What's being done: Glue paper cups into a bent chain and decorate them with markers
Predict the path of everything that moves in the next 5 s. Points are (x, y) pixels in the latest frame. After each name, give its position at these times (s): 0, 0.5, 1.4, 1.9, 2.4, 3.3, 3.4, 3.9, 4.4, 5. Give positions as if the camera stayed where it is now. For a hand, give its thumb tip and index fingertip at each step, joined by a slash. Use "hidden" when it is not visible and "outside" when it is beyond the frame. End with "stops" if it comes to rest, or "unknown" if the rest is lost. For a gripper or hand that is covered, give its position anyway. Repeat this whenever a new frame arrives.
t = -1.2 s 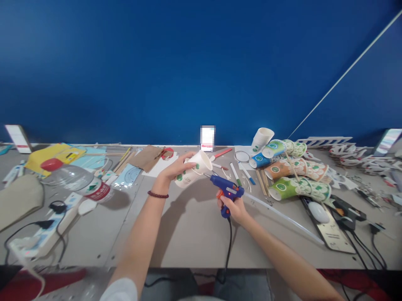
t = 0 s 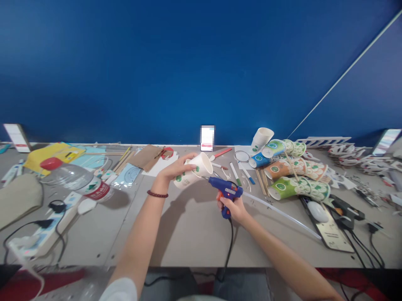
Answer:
joined white paper cups with green print: (193, 170) (193, 171) (194, 171) (194, 171) (196, 169) (203, 168) (203, 168) (203, 167) (195, 160) (163, 145)
blue hot glue gun: (227, 190) (227, 190) (227, 190) (227, 191) (228, 190) (230, 190) (231, 190) (232, 190) (230, 188) (218, 191)
left hand: (196, 167)/(201, 160) (197, 168)/(201, 162) (197, 169)/(201, 162) (196, 169)/(201, 163) (198, 166)/(202, 159) (204, 159)/(209, 155) (204, 159)/(208, 155) (204, 159)/(208, 155) (196, 153)/(198, 151) (165, 138)/(155, 136)

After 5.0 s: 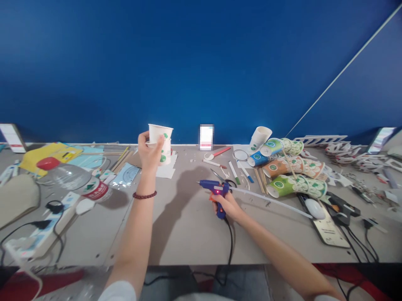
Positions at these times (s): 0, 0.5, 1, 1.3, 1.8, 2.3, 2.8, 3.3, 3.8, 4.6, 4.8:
joined white paper cups with green print: (162, 145) (168, 145) (173, 147) (176, 149) (180, 151) (185, 158) (191, 165) (194, 168) stops
blue hot glue gun: (217, 190) (206, 206) (201, 211) (200, 213) stops
left hand: (164, 137)/(154, 135) (171, 139)/(162, 135) (177, 141)/(169, 137) (179, 142)/(173, 138) (180, 146)/(178, 141) (183, 156)/(187, 147) (196, 166)/(198, 157) (198, 168)/(202, 155) (198, 167)/(202, 154) (195, 156)/(201, 152) (196, 153)/(203, 151)
right hand: (212, 197)/(211, 199) (201, 212)/(202, 217) (197, 216)/(207, 232) (196, 217)/(206, 233) (196, 219)/(207, 227) (195, 220)/(209, 229) (211, 179)/(207, 168) (208, 177)/(205, 179) (206, 177)/(204, 178) (204, 175)/(204, 173) (206, 173)/(205, 169)

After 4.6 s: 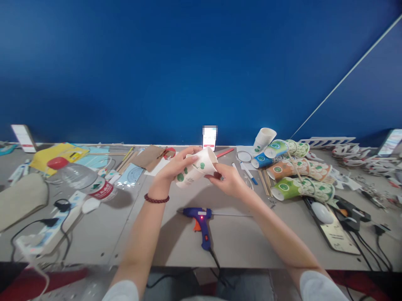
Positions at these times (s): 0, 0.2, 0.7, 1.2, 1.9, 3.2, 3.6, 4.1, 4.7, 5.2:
left hand: (199, 157)/(205, 153) (200, 154)/(206, 152) (201, 157)/(208, 152) (202, 157)/(208, 152) (202, 157)/(208, 153) (203, 153)/(209, 157) (205, 150)/(209, 158) (206, 150)/(212, 157) (202, 150)/(210, 157) (203, 155)/(207, 153)
right hand: (207, 176)/(207, 174) (209, 174)/(208, 170) (211, 173)/(208, 169) (213, 174)/(211, 174) (213, 176)/(211, 174) (214, 175)/(209, 167) (218, 173)/(215, 161) (218, 172)/(214, 162) (217, 172)/(214, 165) (214, 172)/(212, 171)

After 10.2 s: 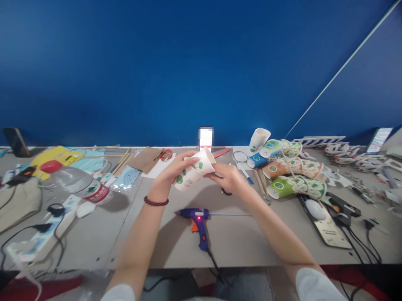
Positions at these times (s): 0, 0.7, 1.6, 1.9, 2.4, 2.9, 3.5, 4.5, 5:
joined white paper cups with green print: (195, 170) (195, 170) (206, 159) (208, 159) (210, 159) (204, 155) (200, 153) (182, 151) (184, 172)
blue hot glue gun: (199, 217) (199, 217) (199, 217) (199, 217) (199, 217) (199, 217) (199, 216) (230, 213) (230, 193)
left hand: (199, 159)/(203, 158) (200, 159)/(203, 159) (211, 161)/(203, 147) (215, 167)/(206, 146) (209, 168)/(208, 152) (205, 166)/(202, 148) (201, 165)/(198, 145) (186, 156)/(182, 146) (189, 175)/(184, 165)
right hand: (206, 175)/(205, 176) (206, 175)/(205, 175) (213, 160)/(209, 153) (217, 156)/(208, 152) (218, 161)/(213, 149) (218, 165)/(221, 162) (195, 230)/(207, 232) (224, 225)/(224, 223) (224, 203)/(227, 205)

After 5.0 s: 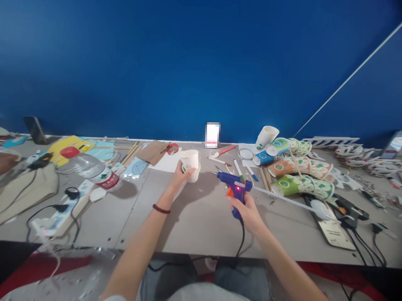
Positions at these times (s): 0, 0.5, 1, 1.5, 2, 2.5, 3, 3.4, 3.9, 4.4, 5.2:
joined white paper cups with green print: (190, 166) (187, 166) (189, 169) (193, 170) (196, 172) (199, 173) stops
blue hot glue gun: (236, 186) (232, 180) (230, 189) (226, 192) (225, 193) (224, 192) stops
left hand: (195, 168)/(190, 159) (192, 170)/(188, 161) (195, 176)/(188, 164) (197, 179)/(191, 165) (199, 181)/(195, 164) (201, 182)/(198, 165) stops
right hand: (228, 196)/(231, 199) (225, 186)/(222, 186) (223, 196)/(222, 199) (220, 199)/(220, 201) (220, 200)/(222, 201) (221, 200)/(225, 203) (220, 199)/(225, 202) (220, 200)/(224, 203) (220, 200)/(223, 204) (220, 199)/(220, 201) (219, 201)/(222, 204)

